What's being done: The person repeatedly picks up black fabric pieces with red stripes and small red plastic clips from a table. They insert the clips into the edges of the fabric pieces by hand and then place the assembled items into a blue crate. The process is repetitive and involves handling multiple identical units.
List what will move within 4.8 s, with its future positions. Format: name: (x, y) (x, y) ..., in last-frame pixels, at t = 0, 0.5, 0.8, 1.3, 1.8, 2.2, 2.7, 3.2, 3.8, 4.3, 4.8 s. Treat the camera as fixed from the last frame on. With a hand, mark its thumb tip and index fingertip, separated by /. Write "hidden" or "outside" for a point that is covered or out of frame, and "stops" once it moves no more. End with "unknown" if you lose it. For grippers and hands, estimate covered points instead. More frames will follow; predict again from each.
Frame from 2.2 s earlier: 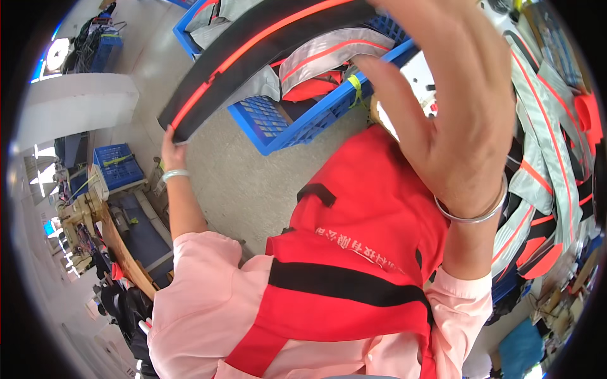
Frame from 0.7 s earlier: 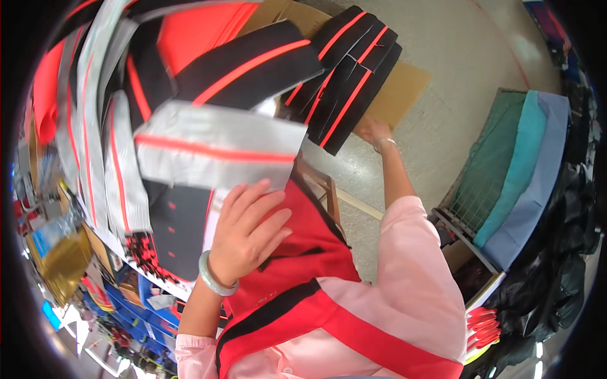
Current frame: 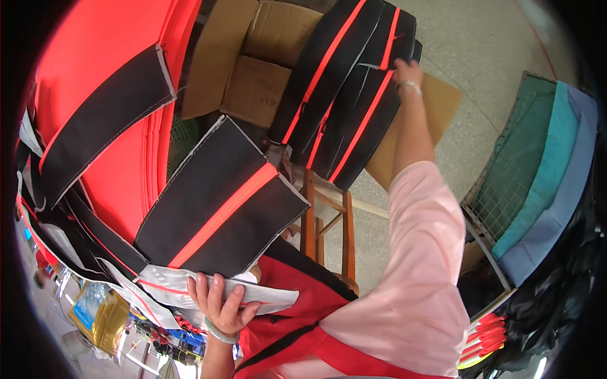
bunch of black fabric strips with red zippers: (346, 90) (346, 90) (346, 90) (339, 107) (339, 99) (348, 107) (346, 100) (336, 90) (335, 86) (350, 87) (351, 102)
black fabric strip with red zipper: (391, 38) (465, 61) (356, 119) (354, 104) (354, 104) hidden hidden hidden hidden hidden hidden
right hand: (395, 61)/(398, 62) (477, 85)/(474, 71) (348, 187)/(349, 185) (329, 123)/(345, 111) (315, 88)/(321, 90) (335, 141)/(340, 144) (347, 151)/(356, 148) (330, 94)/(369, 94) (325, 85)/(340, 84) (347, 94)/(389, 81) (356, 98)/(364, 99)

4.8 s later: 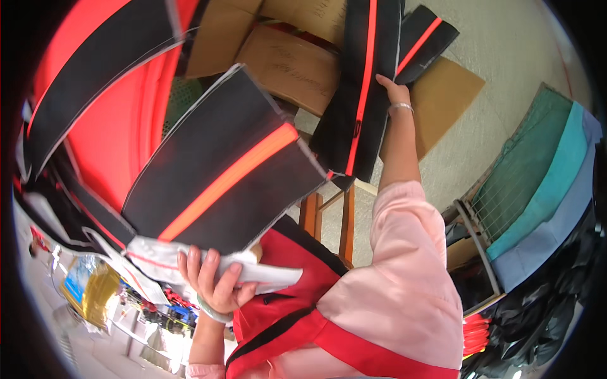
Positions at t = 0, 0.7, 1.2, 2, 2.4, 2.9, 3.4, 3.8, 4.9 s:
bunch of black fabric strips with red zippers: (370, 81) hidden (199, 373) (250, 294) (243, 299) (230, 316) stops
black and silver strip with red zipper: (213, 270) (213, 270) (213, 270) (213, 270) (213, 270) (213, 270) (213, 270) (213, 270) (333, 361)
silver-backed strip with red zipper: hidden (132, 284) (132, 284) (132, 284) (132, 284) (113, 274) (139, 268) stops
left hand: (253, 282)/(237, 264) outside outside (263, 303)/(259, 308) (253, 306)/(248, 313) (212, 314)/(203, 311) (228, 300)/(208, 297) (231, 292)/(219, 291) (289, 335)/(262, 328)
right hand: (377, 76)/(384, 80) outside outside (245, 307)/(244, 297) (228, 325)/(221, 315) (143, 284)/(135, 275) (62, 227)/(36, 208) (56, 176)/(51, 121) (361, 321)/(368, 305)

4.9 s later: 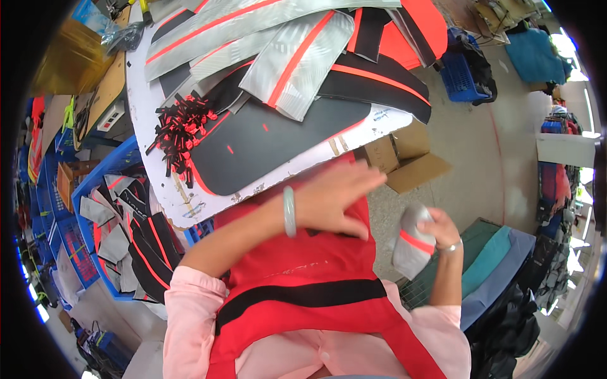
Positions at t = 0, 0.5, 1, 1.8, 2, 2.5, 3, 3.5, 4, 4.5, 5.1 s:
black and silver strip with red zipper: (415, 242) (321, 162) (282, 178) (286, 211) (282, 208) (271, 187) (272, 175) (272, 180) (278, 181) (300, 171) (331, 178)
red zipper slider with black pull: hidden hidden hidden hidden hidden hidden (260, 165) (255, 172) (260, 173) (273, 169) (317, 173)
left hand: (361, 224)/(378, 174) (317, 178)/(317, 148) (285, 180)/(278, 164) (294, 227)/(282, 221) (285, 212)/(275, 211) (215, 122)/(215, 117) (254, 167)/(255, 162) (246, 177)/(252, 166) (253, 181)/(260, 167) (269, 177)/(270, 161) (295, 179)/(311, 165)
right hand: (415, 225)/(413, 222) (361, 139)/(344, 137) (307, 169)/(291, 160) (294, 216)/(290, 212) (285, 203)/(284, 201) (306, 189)/(298, 177) (284, 177)/(282, 167) (279, 175)/(276, 170) (281, 179)/(282, 173) (312, 158)/(307, 152) (329, 187)/(337, 179)

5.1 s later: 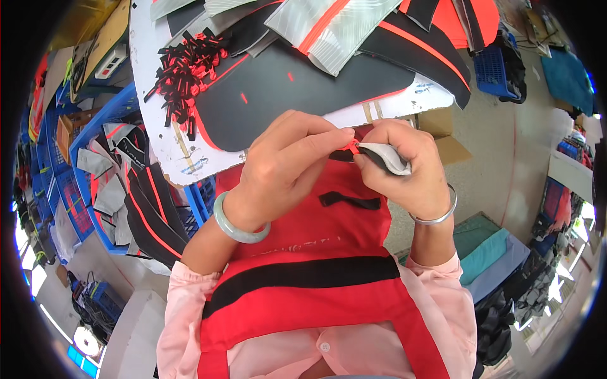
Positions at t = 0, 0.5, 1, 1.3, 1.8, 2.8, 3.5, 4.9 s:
black and silver strip with red zipper: (375, 157) (385, 166) (384, 166) (385, 168) (387, 168) (349, 157) (350, 162) (351, 165)
red zipper slider with black pull: (353, 145) (361, 154) (369, 164) (369, 160) (367, 163) (337, 143) (337, 146) (341, 158)
left hand: (322, 146)/(348, 134) (353, 187)/(370, 163) (360, 173)/(367, 152) (361, 167)/(367, 151) (362, 171)/(367, 156) (330, 151)/(335, 145) (330, 146)/(331, 136) (336, 161)/(341, 152)
right hand: (362, 163)/(373, 154) (368, 163)/(367, 148) (365, 165)/(365, 149) (366, 164)/(369, 149) (365, 162)/(367, 151) (347, 147)/(341, 144) (342, 147)/(344, 150) (345, 170)/(347, 157)

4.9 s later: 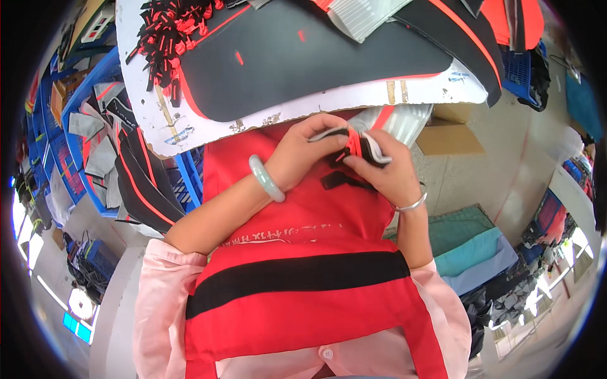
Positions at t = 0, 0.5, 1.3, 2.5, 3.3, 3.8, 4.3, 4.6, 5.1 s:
black and silver strip with red zipper: (360, 144) (380, 148) (379, 135) (137, 176) (154, 208) (128, 218) (130, 223) stops
silver-backed strip with red zipper: (356, 11) (356, 11) (356, 11) (356, 11) (356, 11) outside outside outside (428, 25)
black and silver strip with red zipper: (460, 27) (460, 27) (460, 27) (460, 27) (460, 27) (460, 27) (460, 27) (462, 29) (326, 60)
red zipper slider with black pull: (352, 139) (363, 173) (361, 148) (103, 266) hidden hidden hidden hidden hidden
left hand: (345, 142)/(352, 132) (359, 185)/(366, 171) (356, 150)/(360, 143) (102, 300)/(97, 288) (197, 237)/(203, 244) (124, 184)/(116, 176) (337, 34)/(347, 24) (361, 14)/(359, 5) (282, 89)/(278, 57)
right hand: (354, 153)/(359, 139) (361, 175)/(366, 163) (381, 156)/(386, 140) (345, 133)/(346, 132) (395, 42)/(422, 6) (390, 51)/(381, 31) (457, 89)/(476, 65) (464, 54)/(473, 42) (392, 180)/(390, 161)

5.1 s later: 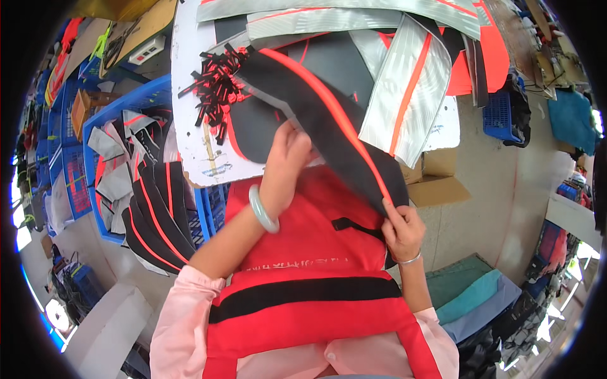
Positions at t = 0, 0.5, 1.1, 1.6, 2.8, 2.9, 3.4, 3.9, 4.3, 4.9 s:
black and silver strip with red zipper: (337, 123) (359, 186) (366, 194) (360, 206) (332, 187) (331, 185) (336, 189) (338, 195) (336, 196) (375, 183)
red zipper slider with black pull: hidden hidden hidden hidden (257, 125) (257, 124) (288, 146) (306, 171) (309, 173) (368, 160)
left hand: (311, 138)/(306, 117) (347, 177)/(352, 155) (351, 172)/(359, 165) (354, 194)/(349, 187) (255, 137)/(249, 131) (261, 133)/(254, 124) (281, 152)/(287, 140) (297, 178)/(306, 166) (297, 175)/(306, 166) (360, 171)/(364, 150)
right hand: (388, 219)/(385, 202) (383, 181)/(393, 129) (373, 176)/(375, 164) (364, 186)/(363, 180) (321, 165)/(326, 153) (320, 163)/(325, 151) (324, 171)/(318, 161) (324, 179)/(320, 168) (321, 179)/(316, 168) (382, 173)/(382, 161)

